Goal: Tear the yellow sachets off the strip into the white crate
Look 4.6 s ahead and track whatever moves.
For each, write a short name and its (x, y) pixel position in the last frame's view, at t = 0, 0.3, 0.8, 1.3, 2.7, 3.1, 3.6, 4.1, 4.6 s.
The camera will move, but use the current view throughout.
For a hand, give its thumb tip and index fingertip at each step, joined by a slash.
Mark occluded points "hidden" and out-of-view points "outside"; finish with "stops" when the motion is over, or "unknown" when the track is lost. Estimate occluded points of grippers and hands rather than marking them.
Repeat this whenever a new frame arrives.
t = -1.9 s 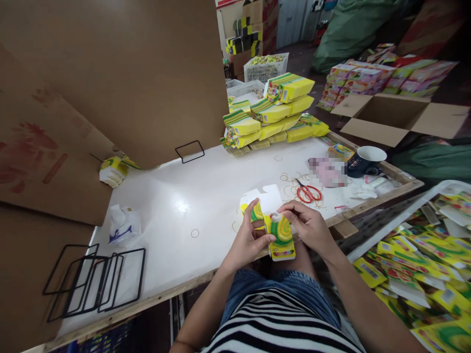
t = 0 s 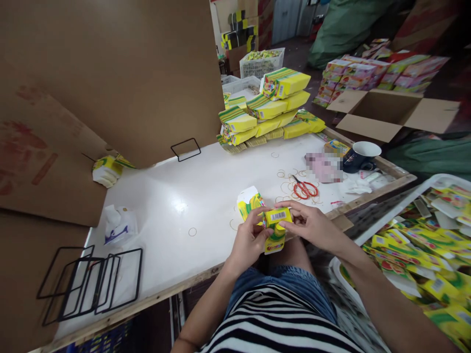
yellow-green packaging carton: (249, 202) (249, 202) (249, 202) (249, 202) (257, 211) (258, 223) (258, 227) (255, 228) (258, 220)
left hand: (274, 231)/(271, 211) (274, 229)/(269, 209) (271, 226)/(266, 208) (277, 230)/(270, 210) (257, 229)/(253, 210) (251, 223)/(263, 208) (259, 228)/(268, 214) (256, 224)/(266, 212) (256, 224)/(263, 209)
right hand: (281, 222)/(273, 209) (280, 218)/(275, 207) (274, 218)/(273, 206) (282, 215)/(278, 210) (266, 213)/(266, 212) (266, 220)/(268, 217) (265, 217)/(264, 217) (259, 222)/(258, 218) (255, 218)/(261, 217)

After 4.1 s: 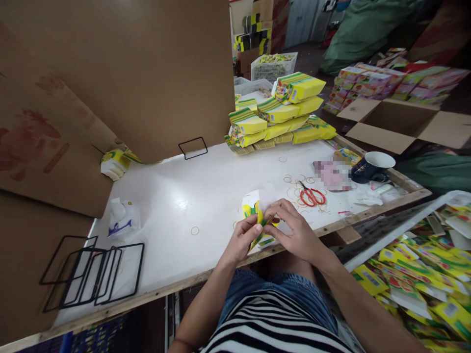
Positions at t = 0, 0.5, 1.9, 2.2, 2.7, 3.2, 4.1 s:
yellow-green packaging carton: (261, 231) (265, 223) (261, 221) (268, 216) (276, 236) (273, 231) (290, 242)
left hand: (263, 227)/(274, 217) (263, 228)/(271, 213) (259, 214)/(255, 213) (266, 228)/(253, 201) (274, 239)/(259, 207) (272, 234)/(271, 217) (283, 234)/(279, 214)
right hand: (266, 225)/(265, 221) (262, 222)/(268, 221) (269, 218)/(268, 223) (278, 218)/(280, 201) (282, 221)/(279, 216) (285, 222)/(274, 218) (304, 225)/(301, 224)

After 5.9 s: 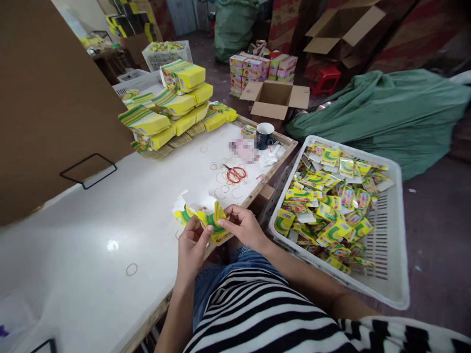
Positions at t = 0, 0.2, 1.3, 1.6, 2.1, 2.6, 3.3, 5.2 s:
yellow-green packaging carton: (213, 222) (221, 224) (220, 244) (223, 250) (218, 245) (218, 243) (227, 244) hidden
left hand: (213, 224)/(209, 213) (221, 228)/(219, 219) (223, 244)/(212, 224) (225, 245)/(216, 229) (221, 238)/(218, 225) (222, 239)/(216, 220) (231, 234)/(233, 225) (267, 189)/(277, 180)
right hand: (219, 223)/(220, 221) (224, 221)/(224, 206) (228, 227)/(223, 220) (225, 226)/(226, 228) (229, 223)/(221, 228) (224, 232)/(218, 220) (235, 229)/(231, 230) unknown

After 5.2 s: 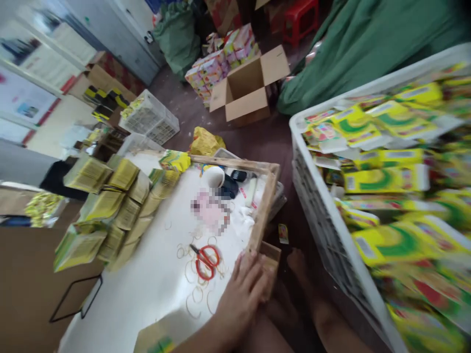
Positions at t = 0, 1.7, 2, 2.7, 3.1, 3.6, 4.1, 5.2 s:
large white plastic crate of cartons: (394, 196) (394, 196) (394, 196) (394, 196) (394, 196) (451, 206) outside hidden

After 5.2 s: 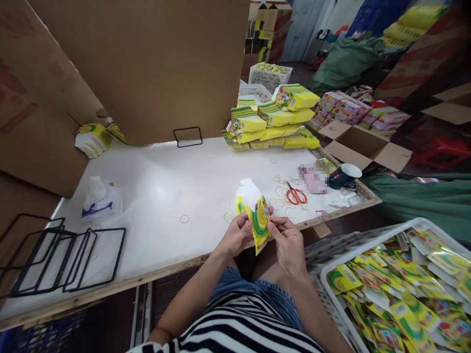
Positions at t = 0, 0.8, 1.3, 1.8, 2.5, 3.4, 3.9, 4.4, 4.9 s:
yellow-green packaging carton: (258, 223) (253, 228) (249, 236) (256, 232) (265, 242) (264, 238) (265, 236) (277, 241) (362, 261)
left hand: (252, 223)/(265, 214) (248, 226)/(264, 224) (253, 230)/(262, 224) (253, 221)/(258, 218) (263, 241)/(256, 219) (266, 234)/(264, 218) (267, 234)/(267, 218) (276, 235)/(275, 220) (273, 228)/(270, 211)
right hand: (268, 223)/(270, 220) (269, 226)/(269, 211) (265, 228)/(260, 226) unknown

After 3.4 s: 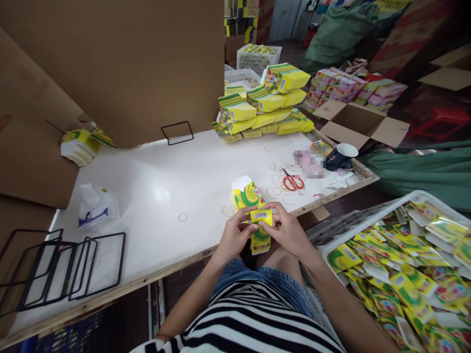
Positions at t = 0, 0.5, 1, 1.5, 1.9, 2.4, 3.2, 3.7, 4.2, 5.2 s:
yellow-green packaging carton: (261, 229) (261, 227) (273, 231) (360, 242) hidden hidden hidden hidden hidden hidden
yellow-green packaging carton: (246, 193) (246, 193) (246, 193) (246, 193) (243, 195) (240, 216) (237, 235) (236, 227) (243, 219) (248, 241)
left hand: (262, 225)/(259, 209) (263, 225)/(262, 208) (272, 225)/(270, 210) (269, 219)/(266, 201) (261, 220)/(258, 199) (245, 216)/(256, 203) (249, 232)/(261, 222) (245, 222)/(255, 214) (251, 229)/(256, 215) (255, 239)/(251, 221)
right hand: (263, 222)/(263, 210) (265, 222)/(265, 209) (281, 218)/(278, 214) (336, 218)/(335, 216) (258, 202)/(260, 200) (263, 216)/(266, 213) (262, 226)/(259, 219) (258, 225)/(251, 216) (258, 229)/(254, 226) (266, 224)/(261, 224)

